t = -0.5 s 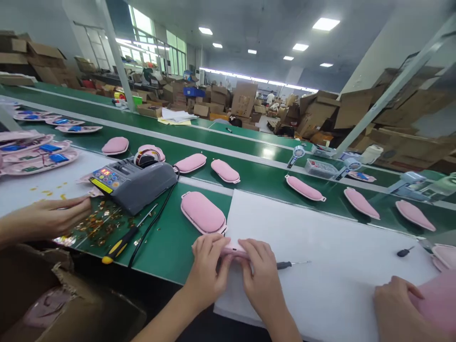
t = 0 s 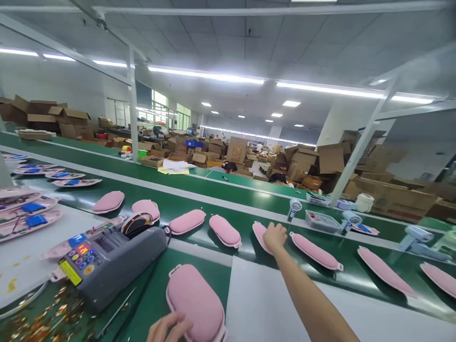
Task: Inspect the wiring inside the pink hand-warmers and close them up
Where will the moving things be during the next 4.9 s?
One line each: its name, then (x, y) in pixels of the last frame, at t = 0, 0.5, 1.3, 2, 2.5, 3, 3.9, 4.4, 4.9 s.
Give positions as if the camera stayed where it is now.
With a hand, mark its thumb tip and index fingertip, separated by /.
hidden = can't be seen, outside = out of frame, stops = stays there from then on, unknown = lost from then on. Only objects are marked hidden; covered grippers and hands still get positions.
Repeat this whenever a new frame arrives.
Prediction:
pink hand-warmer: (264, 237) (278, 244) stops
pink hand-warmer: (225, 231) (228, 235) outside outside outside outside outside outside outside
right hand: (254, 223)/(257, 220) (220, 239)/(223, 230) outside outside outside outside outside outside outside

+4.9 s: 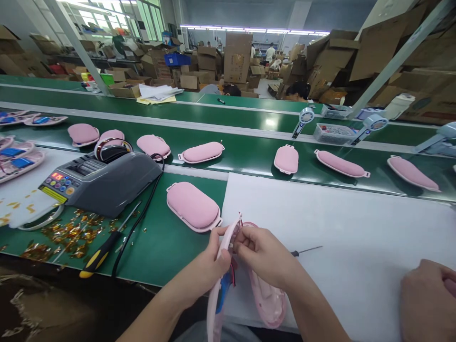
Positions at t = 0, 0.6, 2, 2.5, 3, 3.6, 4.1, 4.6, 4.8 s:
pink hand-warmer: (239, 274) (238, 273) (236, 284) (238, 283) (237, 274) (232, 274) (233, 271) (235, 274) (237, 275)
small black screwdriver: (299, 253) (299, 253) (299, 253) (299, 253) (296, 257) (277, 273) (257, 266) (285, 299) (308, 254)
left hand: (224, 251)/(230, 233) (217, 227)/(242, 238) unknown
right hand: (240, 250)/(243, 256) (246, 213)/(244, 210) (240, 258)/(240, 265) (244, 259)/(239, 265) (287, 254)/(280, 238) (269, 276)/(265, 275) (249, 267)/(244, 270) (273, 285)/(269, 289) (299, 259)/(295, 256)

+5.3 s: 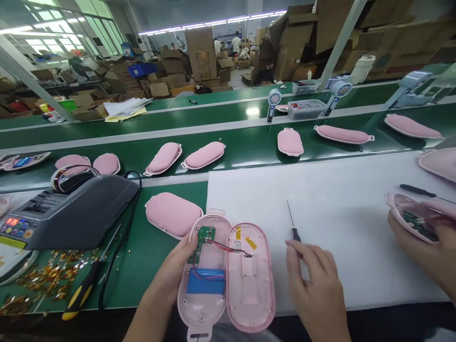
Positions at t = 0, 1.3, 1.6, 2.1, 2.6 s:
pink hand-warmer: (226, 274) (218, 281) (219, 278) (217, 274) (215, 279)
left hand: (201, 234)/(205, 220) (201, 253)/(194, 229) (199, 253)/(195, 228) (200, 255)/(195, 228) (191, 260)/(207, 226)
right hand: (286, 256)/(282, 247) (232, 283)/(233, 244) (235, 273)/(233, 251) (230, 271)/(229, 247) (232, 289)/(234, 249)

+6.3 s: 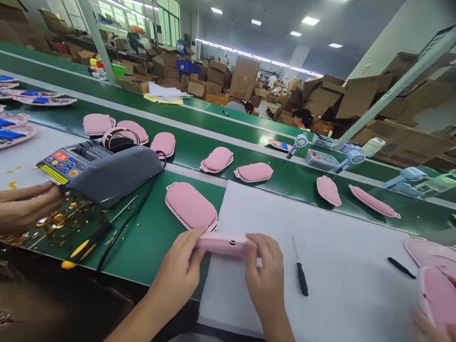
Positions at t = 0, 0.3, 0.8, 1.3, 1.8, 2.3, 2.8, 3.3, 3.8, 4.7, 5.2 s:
pink hand-warmer: (225, 245) (226, 247) (227, 244) (268, 172) (228, 155) (244, 164) stops
pink hand-warmer: (217, 160) (217, 160) (217, 160) (227, 153) (202, 130) (225, 234) (221, 270) (225, 267) (234, 267) (223, 275) (223, 277)
left hand: (204, 246)/(211, 230) (212, 239)/(217, 233) (211, 245)/(216, 233) (227, 148)/(221, 149) (207, 134)/(197, 130) (216, 234)/(217, 199) (205, 233)/(217, 240) (209, 228)/(221, 234) (215, 230)/(225, 237) (220, 230)/(235, 235) (222, 230)/(238, 236)
right hand: (252, 237)/(247, 238) (242, 243)/(236, 235) (240, 251)/(237, 235) (274, 174)/(274, 177) (232, 142)/(234, 143) (220, 242)/(238, 201) (254, 265)/(257, 247) (257, 283)/(242, 265) (255, 263)/(249, 269) (261, 276)/(234, 280) (260, 281)/(238, 282)

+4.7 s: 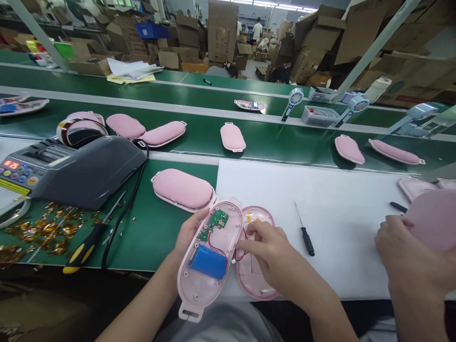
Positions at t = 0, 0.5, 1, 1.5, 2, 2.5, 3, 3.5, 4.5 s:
pink hand-warmer: (222, 255) (225, 256) (223, 265) (224, 262) (229, 259) (229, 248) (221, 243) (230, 252) (236, 256)
left hand: (216, 211)/(232, 213) (218, 211)/(235, 213) (217, 214)/(228, 221) (221, 212)/(241, 213) (222, 213)/(245, 216) (220, 203)/(239, 207) (219, 207)/(219, 194) (220, 220)/(226, 200) (228, 204)/(243, 212)
right hand: (264, 246)/(237, 255) (264, 250)/(242, 255) (239, 236)/(228, 241) (235, 234)/(230, 241) (234, 234)/(237, 240) (225, 223)/(229, 229) (219, 222)/(223, 225) (229, 227)/(230, 232) (238, 216)/(233, 222)

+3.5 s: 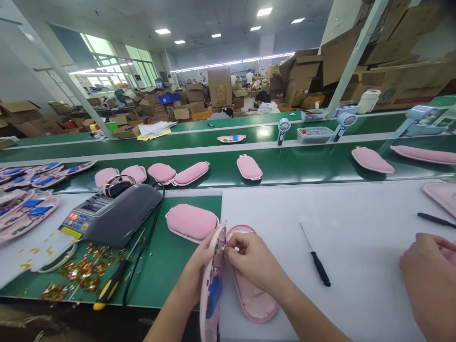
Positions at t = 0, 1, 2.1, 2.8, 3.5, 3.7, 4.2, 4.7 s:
pink hand-warmer: (228, 279) (232, 282) (237, 287) (239, 289) (235, 282) (235, 280) (235, 273) (235, 276)
small black screwdriver: (316, 257) (316, 257) (316, 257) (316, 257) (299, 261) (287, 276) (258, 262) (255, 256)
left hand: (218, 247)/(226, 228) (225, 232)/(238, 238) (231, 238)/(236, 249) (230, 236)/(238, 236) (216, 232)/(221, 237) (217, 229)/(221, 233) (220, 227)/(238, 232) (220, 232)/(228, 241)
right hand: (230, 255)/(231, 259) (237, 243)/(234, 249) (242, 252)/(248, 262) (239, 250)/(240, 265) (310, 275)/(298, 257) (295, 330)/(287, 286) (256, 269)/(251, 262) (251, 256)/(246, 259)

